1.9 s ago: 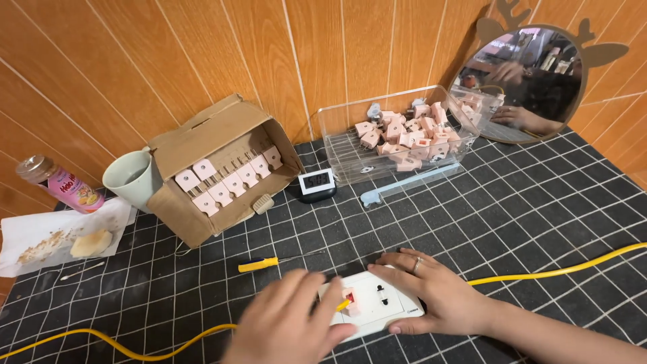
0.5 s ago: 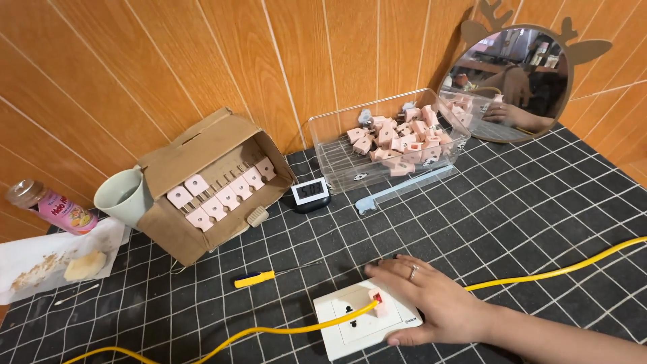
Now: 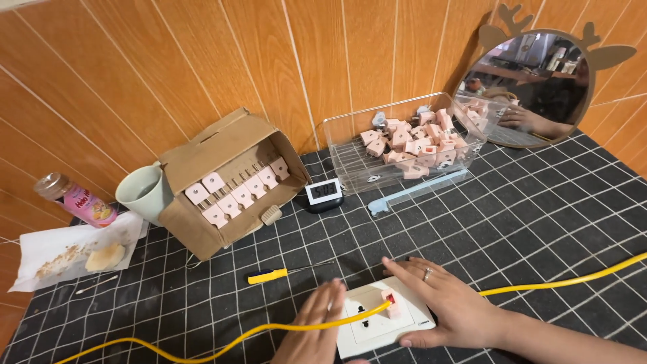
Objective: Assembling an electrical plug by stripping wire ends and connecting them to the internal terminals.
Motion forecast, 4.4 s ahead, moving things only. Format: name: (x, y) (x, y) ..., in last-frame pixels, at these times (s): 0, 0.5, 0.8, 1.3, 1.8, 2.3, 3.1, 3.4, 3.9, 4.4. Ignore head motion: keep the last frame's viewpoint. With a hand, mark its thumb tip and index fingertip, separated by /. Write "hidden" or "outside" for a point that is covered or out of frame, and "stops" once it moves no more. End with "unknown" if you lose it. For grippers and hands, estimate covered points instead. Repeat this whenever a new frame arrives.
left hand: outside/(344, 287) (372, 355)/(351, 287) (371, 354)/(349, 281) (371, 355)/(354, 284) (371, 355)/(352, 283) (369, 354)/(356, 288) (372, 354)/(354, 283) (370, 355)/(358, 288) stops
right hand: (399, 345)/(387, 259) (400, 343)/(380, 275) (400, 343)/(391, 255) (399, 342)/(378, 279) (400, 342)/(378, 276) (399, 342)/(379, 276) (401, 342)/(378, 275) (400, 343)/(379, 277) (400, 341)/(378, 274) (400, 345)/(390, 257)

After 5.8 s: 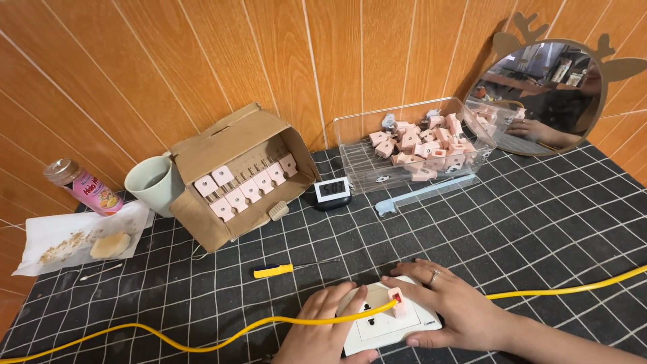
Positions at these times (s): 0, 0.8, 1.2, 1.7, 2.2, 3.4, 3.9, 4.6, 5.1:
right hand: (406, 341)/(384, 279) (407, 345)/(393, 264) (406, 343)/(384, 280) stops

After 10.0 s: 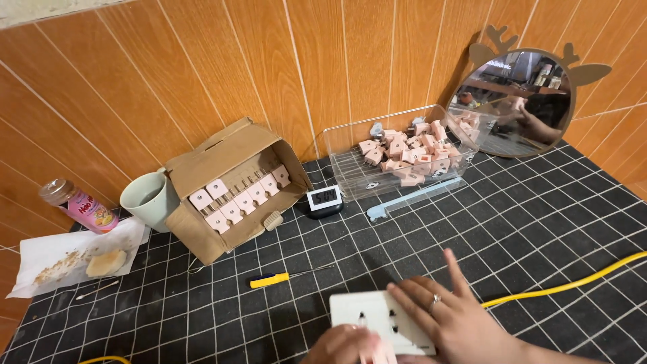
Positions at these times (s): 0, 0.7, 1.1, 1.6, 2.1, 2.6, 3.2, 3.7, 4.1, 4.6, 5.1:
white power socket box: (380, 322) (502, 225) stops
pink electrical plug: (378, 353) (358, 302) (377, 304) (404, 289) (394, 270) (392, 275) (388, 279) (389, 286) stops
yellow electrical cable: (111, 358) (213, 338) (224, 346) (294, 334) (221, 327) (234, 321) (234, 322) (230, 328) (226, 330) (229, 336) (225, 337)
yellow-handled screwdriver: (284, 277) (284, 277) (284, 277) (288, 275) (299, 281) (333, 295) (343, 311) (330, 310) (329, 307) (329, 303) (332, 303)
left hand: (375, 362)/(370, 328) (372, 356)/(371, 310) (377, 353)/(387, 327) (289, 288)/(295, 261) (301, 291)/(303, 270) (329, 307)/(333, 289) (343, 322)/(341, 303) (323, 307)/(330, 305) (319, 302)/(328, 300) (325, 309)/(333, 290) (323, 310)/(333, 296)
right hand: (400, 356)/(392, 286) (452, 274)/(466, 243) (381, 298)/(375, 317) (406, 286)/(394, 286) (406, 267)/(382, 253) (403, 272)/(378, 259) (398, 277)/(376, 259) (392, 292)/(376, 272) (394, 294)/(380, 272) stops

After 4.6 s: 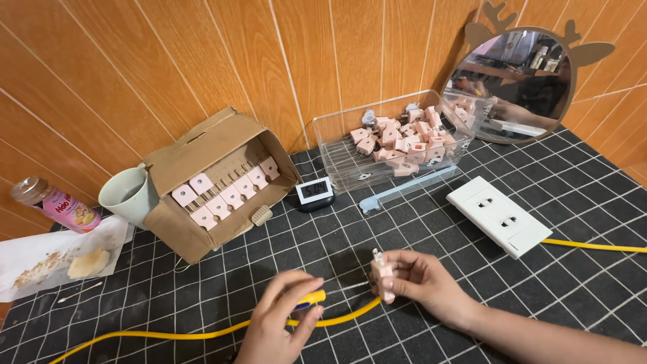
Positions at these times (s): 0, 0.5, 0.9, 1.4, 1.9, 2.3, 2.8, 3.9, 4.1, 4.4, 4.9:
pink electrical plug: (382, 278) (383, 274) (382, 279) (383, 276) (385, 275) (385, 276) (384, 274) (402, 280) (419, 238) (412, 263) (427, 241)
yellow-handled screwdriver: (318, 296) (321, 297) (317, 299) (319, 296) (320, 294) (321, 296) (320, 298) (344, 338) (338, 333) (337, 331) (346, 333)
left hand: (314, 303)/(322, 283) (312, 304)/(321, 290) (307, 301)/(315, 283) (316, 305)/(320, 283) (315, 304)/(320, 284) (313, 302)/(319, 288) (314, 301)/(317, 290) (339, 331)/(341, 325) (345, 325)/(337, 322) (343, 322)/(337, 318) (354, 351)/(347, 311)
right hand: (383, 284)/(372, 266) (383, 280)/(373, 265) (381, 284)/(371, 268) (382, 279)/(373, 266) (383, 280)/(375, 267) (382, 279)/(374, 266) (383, 277)/(376, 263) (394, 252)/(374, 260) (409, 234)/(391, 239) (387, 272)/(391, 251) (390, 275)/(382, 275)

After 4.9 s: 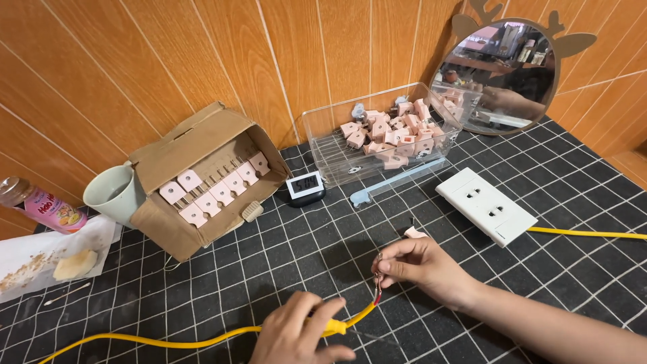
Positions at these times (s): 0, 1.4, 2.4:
yellow-handled screwdriver: (339, 327) (315, 298) (331, 326)
left hand: (347, 344)/(339, 305) (301, 297)/(312, 282) (333, 314)/(326, 313)

